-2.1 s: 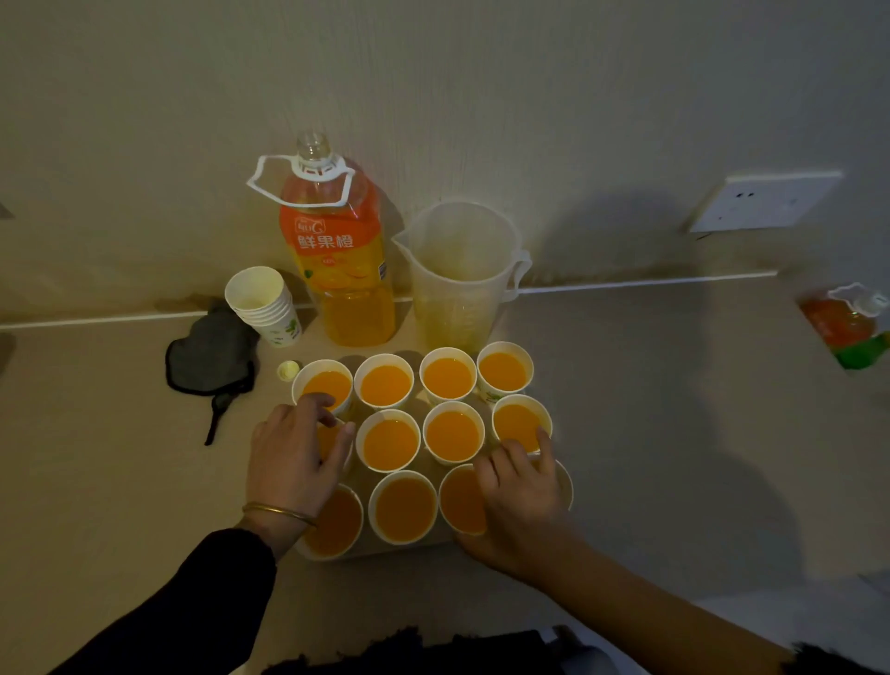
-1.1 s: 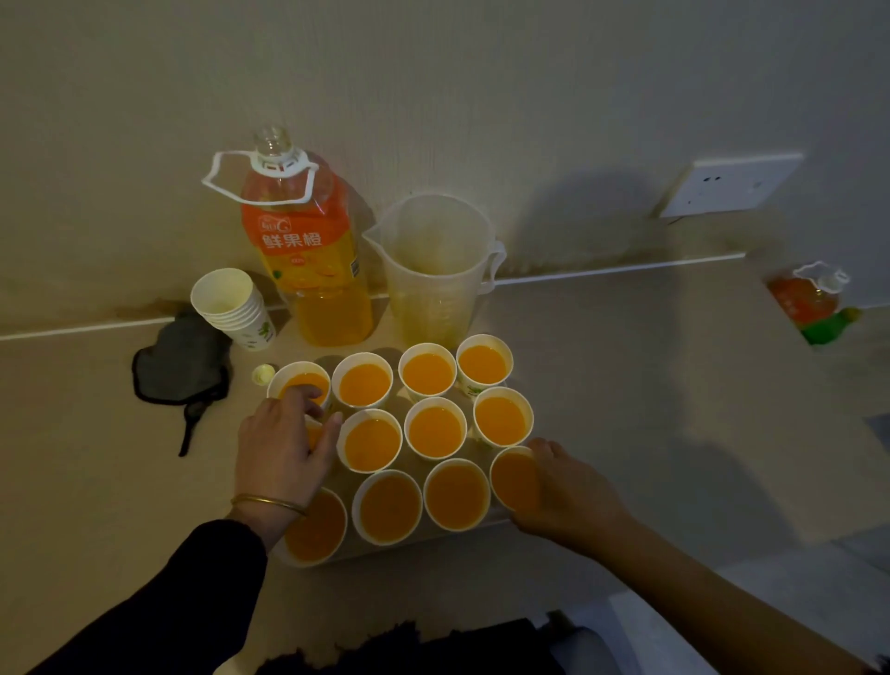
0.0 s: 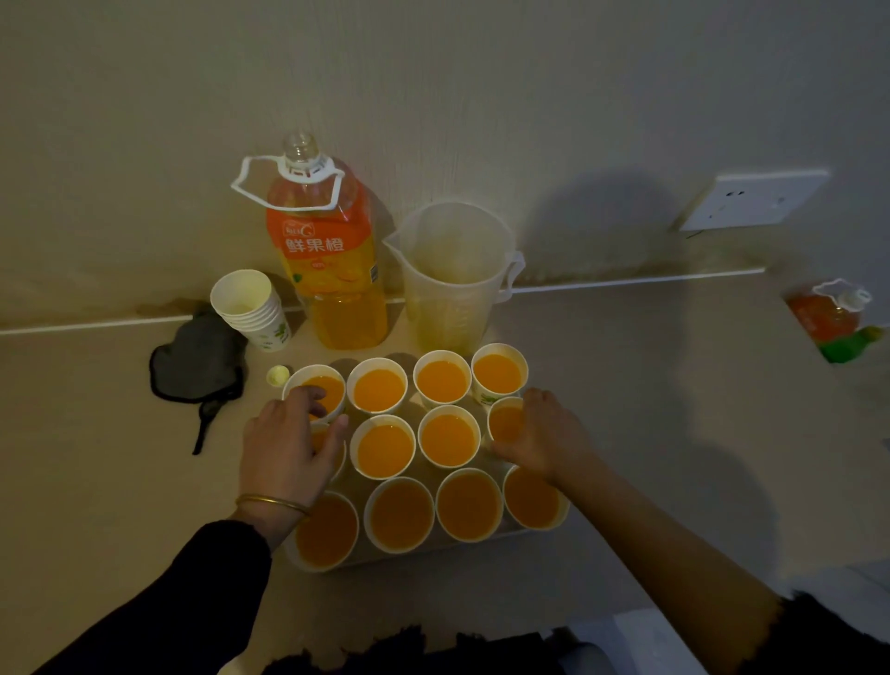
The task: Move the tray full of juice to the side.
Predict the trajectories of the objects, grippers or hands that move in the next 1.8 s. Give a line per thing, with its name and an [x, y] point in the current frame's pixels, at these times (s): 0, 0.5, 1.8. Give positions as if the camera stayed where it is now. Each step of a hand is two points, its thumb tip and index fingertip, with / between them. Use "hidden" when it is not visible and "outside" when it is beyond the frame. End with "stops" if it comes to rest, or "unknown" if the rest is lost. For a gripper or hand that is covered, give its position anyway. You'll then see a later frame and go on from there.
left hand: [346, 414]/[323, 397] [343, 410]/[321, 395] [269, 472]/[274, 491]
right hand: [483, 443]/[521, 385] [483, 432]/[526, 388] [564, 428]/[558, 437]

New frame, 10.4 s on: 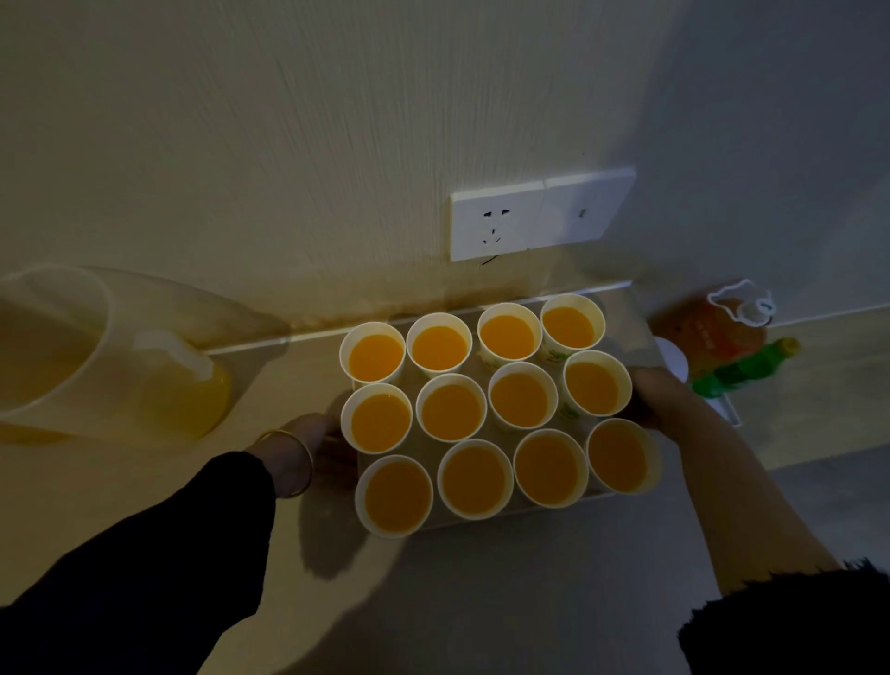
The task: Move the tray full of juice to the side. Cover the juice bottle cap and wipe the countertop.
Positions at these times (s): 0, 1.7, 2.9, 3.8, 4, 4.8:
tray of juice-filled paper cups: [489, 419] hidden [482, 380] stops

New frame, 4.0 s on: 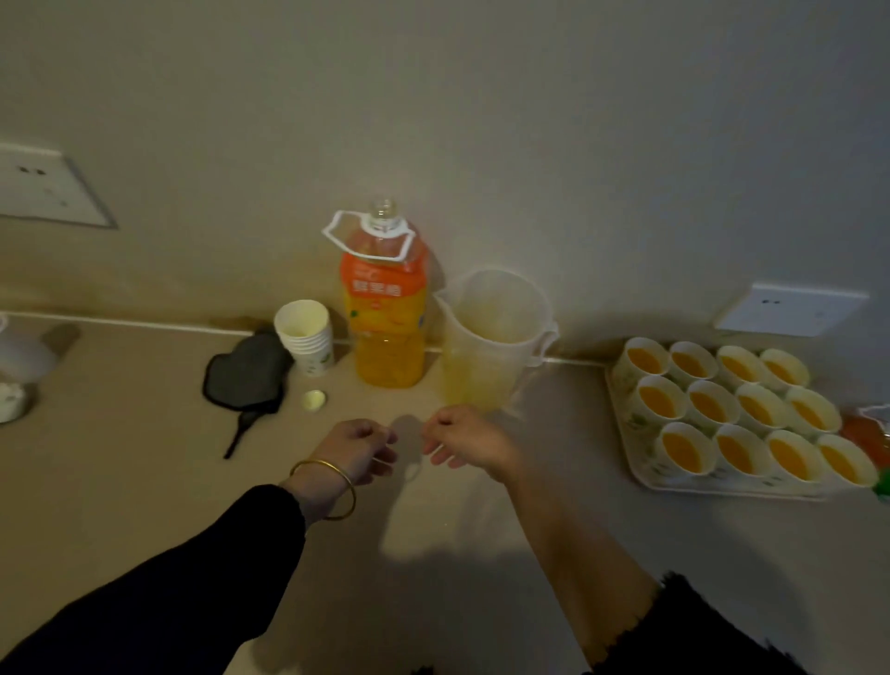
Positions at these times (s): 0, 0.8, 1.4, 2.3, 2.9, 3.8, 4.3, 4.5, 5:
white bottle cap: [314, 401] [336, 390] [356, 381] [385, 201] [382, 208] stops
left hand: [386, 429]/[398, 443] [319, 393]/[317, 380] [376, 393]/[362, 373] [408, 234]/[393, 218] [404, 242]/[384, 212] [409, 249]/[380, 212] [404, 250]/[381, 224] [404, 252]/[381, 212] [404, 252]/[380, 225]
right hand: [426, 426]/[420, 436] [384, 449]/[383, 462] [354, 376]/[349, 374] [379, 213]/[375, 186] [384, 218]/[365, 198] [365, 191]/[406, 204] [374, 201]/[392, 208] [363, 194]/[398, 206] [377, 202]/[376, 190]

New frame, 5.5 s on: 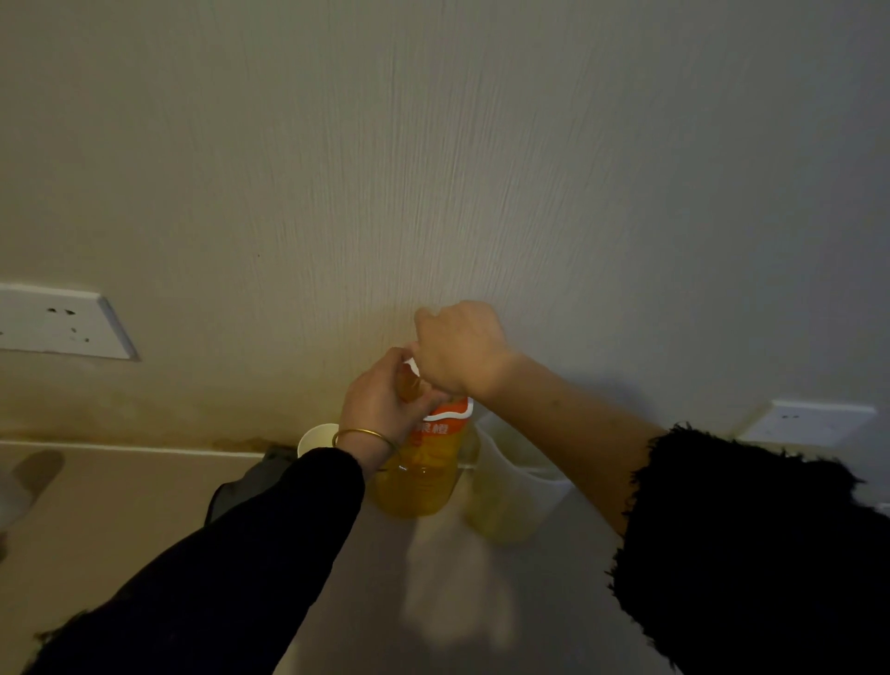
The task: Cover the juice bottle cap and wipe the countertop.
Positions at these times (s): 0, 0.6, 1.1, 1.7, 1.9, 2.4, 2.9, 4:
gray and purple cleaning cloth: [246, 487] [246, 487] [246, 487] [246, 487] [246, 487] [246, 487] [252, 503] [352, 619]
left hand: [456, 390]/[421, 355] [456, 389]/[424, 361] [457, 388]/[425, 359] [452, 391]/[425, 360] [448, 393]/[424, 360] [367, 465]/[348, 439] [307, 532]/[301, 541] [326, 611]/[346, 594]
right hand: [412, 333]/[422, 320] [407, 338]/[440, 343] [415, 346]/[441, 344] [426, 352]/[437, 332] [420, 353]/[435, 331] [508, 370]/[417, 387] [451, 500]/[409, 507] [392, 590]/[372, 624]

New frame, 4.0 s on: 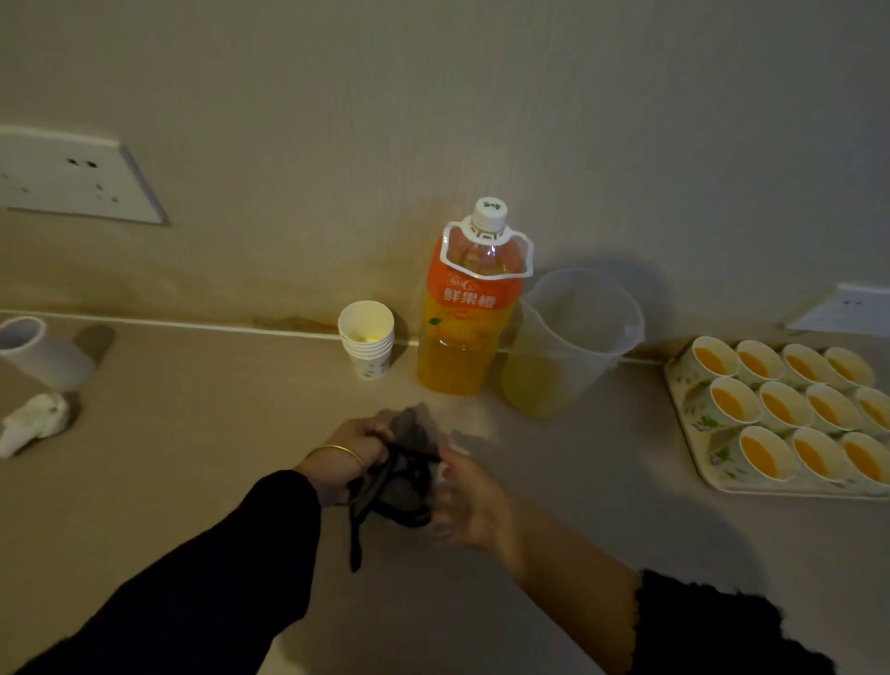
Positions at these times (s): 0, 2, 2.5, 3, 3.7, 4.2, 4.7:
gray and purple cleaning cloth: [399, 470] [545, 500] [588, 490] [599, 505] [613, 481] [603, 466] [618, 411]
translucent plastic measuring jug: [569, 341] [569, 341] [569, 341] [569, 341] [544, 335] [568, 370] [619, 306]
left hand: [376, 462]/[394, 448] [443, 378]/[487, 377] [479, 375]/[544, 388] [615, 381]/[644, 390] [642, 329]/[643, 334] [581, 408]/[597, 434] [595, 329]/[604, 358]
right hand: [436, 447]/[419, 472] [552, 476]/[566, 461] [581, 445]/[583, 446] [597, 488]/[590, 460] [594, 473]/[599, 435] [624, 452]/[635, 427] [600, 402]/[625, 382]

